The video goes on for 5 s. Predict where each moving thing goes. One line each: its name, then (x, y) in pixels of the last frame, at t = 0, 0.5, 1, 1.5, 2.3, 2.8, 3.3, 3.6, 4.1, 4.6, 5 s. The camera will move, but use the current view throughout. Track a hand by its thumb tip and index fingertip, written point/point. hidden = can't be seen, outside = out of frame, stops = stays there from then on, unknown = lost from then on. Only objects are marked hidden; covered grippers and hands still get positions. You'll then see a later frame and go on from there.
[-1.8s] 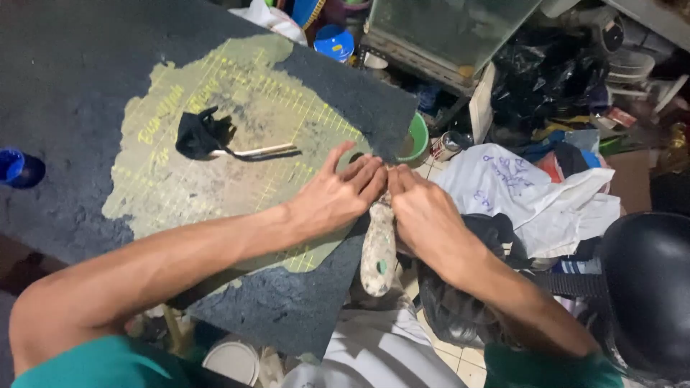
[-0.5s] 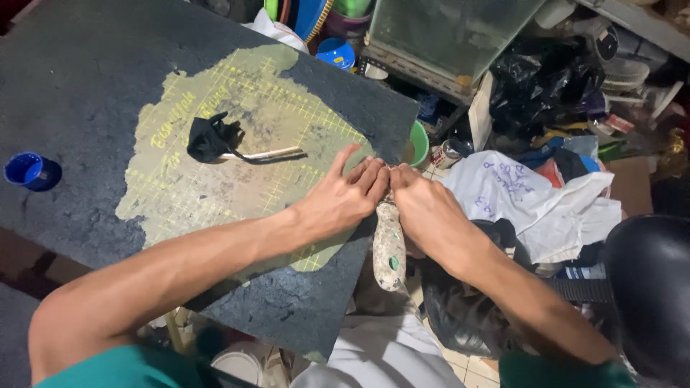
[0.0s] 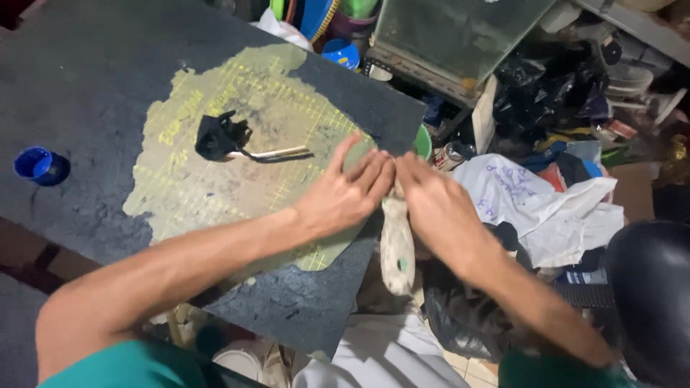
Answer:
rusty putty knife with paint-crusted white and green handle: (396, 217) (391, 221) (392, 198) (482, 157) (407, 118) (389, 119) (373, 120) (374, 121) (382, 125) (380, 122) (389, 129)
left hand: (375, 180)/(393, 164) (380, 185)/(392, 173) (384, 172)/(388, 160) (360, 133)/(370, 105) (374, 182)/(381, 177) (379, 183)/(360, 177) (368, 186)/(348, 177) (368, 188)/(351, 179) (376, 191)/(356, 185) (372, 183)/(354, 180) (380, 191)/(363, 188)
right hand: (413, 182)/(396, 163) (410, 196)/(401, 172) (417, 183)/(400, 165) (429, 162)/(423, 146) (389, 166)/(408, 172) (382, 185)/(399, 170) (374, 184)/(376, 149) (374, 183)/(376, 148) (380, 187)/(380, 152) (380, 180)/(381, 149) (386, 191)/(384, 160)

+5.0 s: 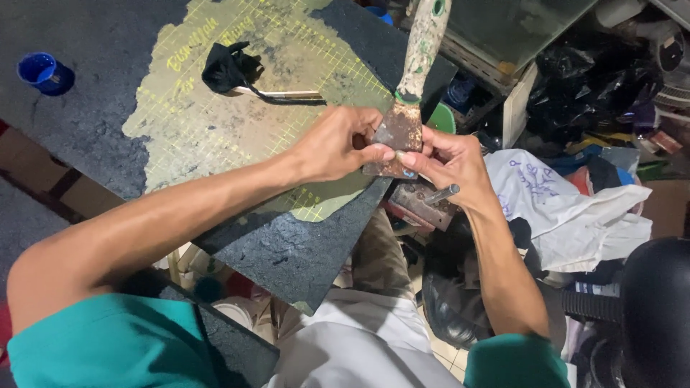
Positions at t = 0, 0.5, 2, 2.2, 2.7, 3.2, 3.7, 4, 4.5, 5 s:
right hand: (396, 156)/(400, 123) (397, 150)/(403, 119) (397, 161)/(397, 141) (397, 160)/(399, 141) (396, 159)/(397, 134) (399, 159)/(401, 139) (392, 165)/(392, 138) (401, 155)/(404, 136) stops

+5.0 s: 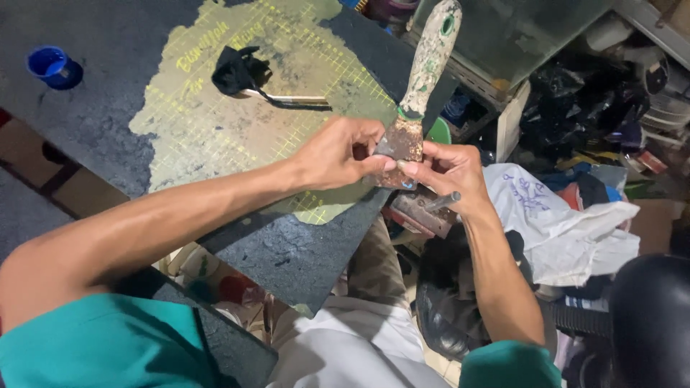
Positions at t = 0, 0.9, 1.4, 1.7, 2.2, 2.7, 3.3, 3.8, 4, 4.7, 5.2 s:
rusty putty knife with paint-crusted white and green handle: (414, 101) (414, 103) (406, 99) (416, 105) (413, 100) (408, 78) (387, 58) (393, 72) (393, 83) (394, 97) (392, 101)
left hand: (385, 164)/(370, 157) (386, 166)/(368, 158) (386, 165)/(366, 156) (389, 169)/(370, 161) (387, 166)/(366, 157) (391, 146)/(371, 139) (380, 119)/(357, 117) (380, 133)/(354, 132) (380, 150)/(359, 151) (373, 159)/(354, 158) (377, 161)/(354, 162)
right hand: (402, 170)/(407, 144) (394, 171)/(396, 146) (397, 171)/(400, 149) (402, 173)/(406, 152) (399, 171)/(401, 153) (408, 150)/(408, 131) (404, 196)/(402, 186) (402, 200)/(397, 199) (405, 208)/(399, 201) (377, 174)/(391, 168) (376, 171)/(407, 173)

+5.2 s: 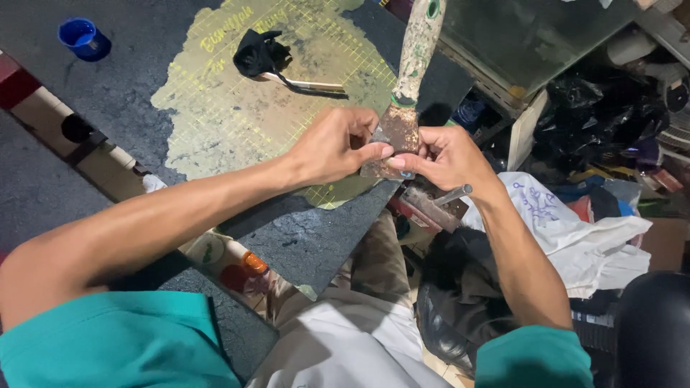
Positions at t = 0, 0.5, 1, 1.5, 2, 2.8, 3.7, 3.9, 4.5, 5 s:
rusty putty knife with paint-crusted white and green handle: (406, 89) (415, 90) (414, 93) (405, 86) (426, 94) (425, 88) (429, 98) (426, 88) (428, 91) (428, 94)
left hand: (388, 149)/(365, 149) (393, 148)/(381, 153) (392, 152)/(374, 150) (390, 148)/(370, 145) (396, 151)/(380, 149) (393, 146)/(377, 144) (393, 155)/(383, 154) (397, 146)/(385, 150) (398, 148)/(386, 153) (401, 152)/(389, 156)
right hand: (385, 159)/(416, 164) (392, 166)/(419, 167) (391, 166)/(417, 167) (388, 160)/(416, 157) (393, 173)/(430, 168) (393, 161)/(419, 163) (396, 172)/(421, 174) (404, 159)/(424, 161) (399, 163)/(422, 168) (400, 166)/(423, 170)

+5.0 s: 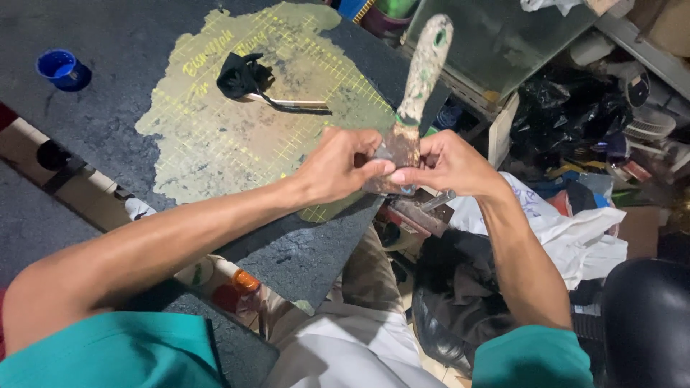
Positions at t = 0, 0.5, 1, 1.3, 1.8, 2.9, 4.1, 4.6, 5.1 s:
rusty putty knife with paint-crusted white and green handle: (411, 109) (416, 111) (378, 98) (378, 105) (387, 111) (392, 103) (407, 116) (409, 112) (401, 113)
left hand: (389, 164)/(378, 169) (396, 170)/(382, 172) (372, 166)/(357, 165) (370, 168)/(350, 166) (374, 174)/(358, 173) (373, 163)/(363, 161) (382, 174)/(372, 172) (384, 171)/(375, 165) (388, 172)/(375, 168)
right hand: (388, 178)/(411, 180) (392, 185)/(411, 184) (378, 176)/(395, 166) (373, 179)/(387, 171) (378, 183)/(398, 179) (373, 178)/(398, 176) (393, 193)/(411, 191) (387, 189)/(414, 186) (382, 183)/(409, 182)

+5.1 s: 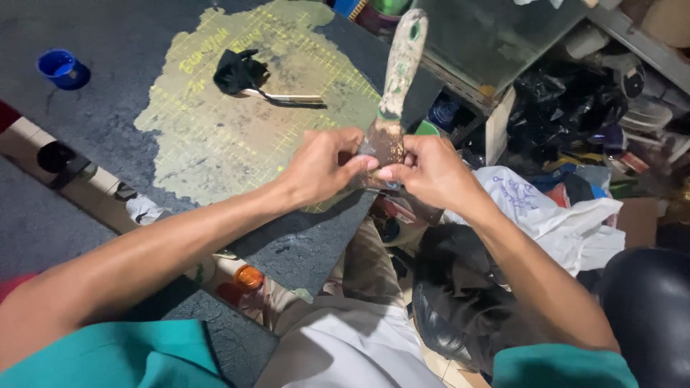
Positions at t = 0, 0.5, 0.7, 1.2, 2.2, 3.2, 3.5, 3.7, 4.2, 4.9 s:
rusty putty knife with paint-crusted white and green handle: (391, 103) (373, 102) (378, 105) (377, 98) (369, 104) (382, 108) (386, 106) (387, 103) (389, 111) (391, 110)
left hand: (380, 162)/(368, 159) (362, 163)/(346, 159) (366, 167)/(349, 164) (360, 157)/(349, 154) (357, 167)/(344, 157) (368, 168)/(359, 166) (373, 167)/(358, 167) (369, 160)/(355, 160) (369, 173)/(355, 167) (370, 167)/(356, 165)
right hand: (375, 173)/(401, 172) (368, 176)/(388, 172) (377, 178)/(392, 174) (371, 174)/(392, 171) (366, 181)/(385, 174) (375, 183)/(392, 177) (375, 179)/(396, 175) (378, 178)/(394, 173) (381, 182)/(401, 178) (380, 182)/(400, 179)

